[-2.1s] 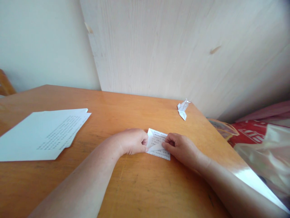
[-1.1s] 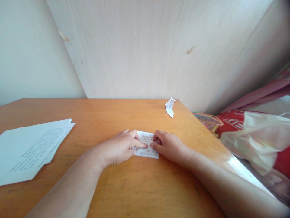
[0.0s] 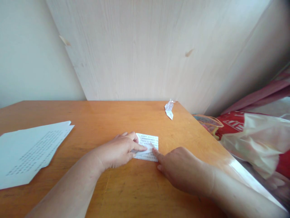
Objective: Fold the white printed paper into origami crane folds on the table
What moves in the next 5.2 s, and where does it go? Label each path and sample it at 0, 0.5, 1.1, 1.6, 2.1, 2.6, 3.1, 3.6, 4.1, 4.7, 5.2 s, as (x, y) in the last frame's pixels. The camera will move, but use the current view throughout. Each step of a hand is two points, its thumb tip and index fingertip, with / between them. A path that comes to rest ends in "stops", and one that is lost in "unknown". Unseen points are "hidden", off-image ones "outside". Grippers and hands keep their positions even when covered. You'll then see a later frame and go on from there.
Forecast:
white printed origami paper: (146, 147) (147, 147) (146, 147) (147, 148) (147, 148) (146, 156) (144, 157) (142, 157) (144, 158) (145, 144) (142, 139)
left hand: (136, 153)/(149, 154) (136, 154)/(148, 152) (137, 153)/(149, 151) (135, 153)/(148, 151) (135, 154)/(149, 152) (135, 159)/(149, 161) (136, 156)/(146, 161) (139, 142)/(136, 142) (140, 146)/(137, 145) (139, 136)/(136, 135) (134, 130)/(131, 131)
right hand: (163, 168)/(155, 157) (160, 156)/(159, 157) (159, 165)/(146, 158) (158, 141)/(153, 142) (158, 138)/(155, 140) (150, 141)/(143, 136) (152, 155)/(154, 157) (151, 157)/(155, 159) (152, 154)/(155, 146) (159, 141)/(158, 122) (157, 137)/(157, 123)

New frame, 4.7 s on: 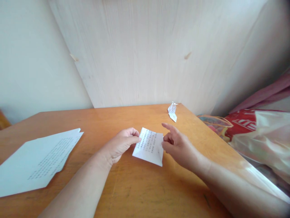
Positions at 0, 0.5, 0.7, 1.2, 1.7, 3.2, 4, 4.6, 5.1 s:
white printed origami paper: (149, 147) (146, 143) (145, 143) (155, 135) (150, 135) (156, 148) (150, 141) (151, 132) (154, 130)
left hand: (142, 140)/(140, 139) (138, 134)/(135, 135) (138, 134)/(135, 135) (150, 143)/(148, 121) (141, 129)/(143, 132) (153, 136)/(148, 143) (139, 126)/(137, 131) (132, 121)/(131, 124) (135, 128)/(138, 122)
right hand: (163, 144)/(161, 125) (160, 141)/(160, 126) (161, 141)/(159, 128) (169, 132)/(168, 124) (174, 121)/(173, 121) (168, 123)/(167, 124) (176, 118)/(174, 125) (167, 133)/(162, 132) (171, 130)/(165, 126)

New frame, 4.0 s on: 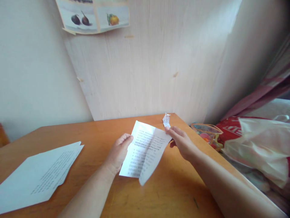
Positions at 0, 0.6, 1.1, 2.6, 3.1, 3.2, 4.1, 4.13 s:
white printed origami paper: (145, 150) (146, 142) (149, 140) (148, 140) (151, 150) (151, 151) (143, 151) (143, 151)
left hand: (136, 137)/(135, 142) (129, 133)/(129, 136) (133, 139)/(135, 134) (132, 140)/(134, 133) (129, 139)/(130, 139) (127, 138)/(128, 138) (138, 140)/(135, 145) (138, 140)/(135, 145)
right hand: (167, 129)/(166, 135) (160, 142)/(156, 142) (163, 139)/(159, 136) (164, 139)/(158, 135) (166, 137)/(164, 138) (166, 138)/(164, 139) (168, 126)/(158, 132) (167, 127)/(157, 133)

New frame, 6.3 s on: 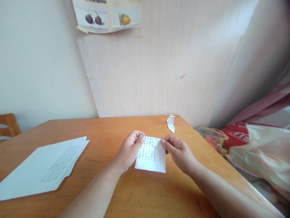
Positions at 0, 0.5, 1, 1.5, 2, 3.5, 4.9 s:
white printed origami paper: (151, 154) (151, 159) (155, 167) (161, 163) (162, 162) (150, 162) (142, 153)
left hand: (147, 137)/(145, 139) (151, 144)/(149, 146) (156, 149)/(151, 155) (154, 153)/(151, 158) (148, 149)/(147, 155) (144, 147)/(144, 147) (135, 147)/(137, 143)
right hand: (162, 140)/(161, 145) (158, 144)/(158, 147) (157, 146)/(158, 152) (160, 142)/(161, 148) (160, 142)/(162, 148) (159, 152)/(157, 150) (155, 151)/(153, 142)

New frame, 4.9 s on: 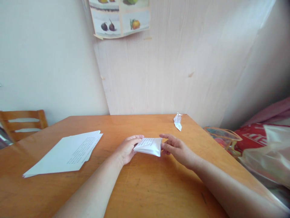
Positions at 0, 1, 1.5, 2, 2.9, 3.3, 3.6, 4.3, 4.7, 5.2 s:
white printed origami paper: (149, 147) (151, 150) (153, 148) (152, 150) (151, 152) (152, 153) (151, 154) (150, 156) (150, 151) (152, 146)
left hand: (143, 141)/(144, 137) (147, 143)/(147, 140) (147, 141)/(149, 140) (149, 143)/(149, 138) (147, 141)/(146, 141) (147, 144)/(146, 142) (147, 145)/(145, 141) (146, 147)/(147, 141) (145, 145)/(146, 138) (146, 141)/(145, 136)
right hand: (161, 144)/(159, 137) (161, 147)/(158, 142) (162, 144)/(161, 148) (162, 144)/(162, 148) (158, 164)/(155, 141) (163, 141)/(163, 143) (166, 140)/(167, 128) (164, 148)/(162, 135) (166, 138)/(168, 127) (162, 143)/(161, 147)

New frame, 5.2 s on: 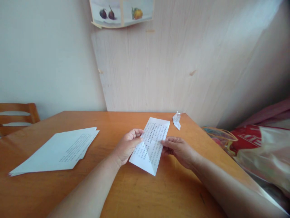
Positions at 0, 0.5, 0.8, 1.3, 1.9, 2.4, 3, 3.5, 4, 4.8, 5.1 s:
white printed origami paper: (151, 145) (155, 148) (156, 141) (153, 135) (151, 135) (151, 136) (151, 136) (155, 146) (155, 146) (156, 153) (156, 153)
left hand: (145, 140)/(144, 134) (162, 156)/(158, 136) (147, 140)/(150, 134) (137, 136)/(141, 133) (139, 135)/(141, 132) (139, 135)/(141, 131) (135, 129)/(142, 130) (148, 138)/(149, 140) (144, 135)/(146, 140) (144, 140)/(144, 140) (145, 140)/(145, 140)
right hand: (162, 142)/(160, 146) (160, 145)/(160, 150) (167, 140)/(165, 144) (173, 131)/(175, 134) (172, 136)/(170, 135) (172, 135)/(172, 134) (171, 136)/(170, 135) (163, 140)/(161, 141) (161, 143)/(161, 143) (164, 141)/(163, 141) (164, 141)/(162, 141)

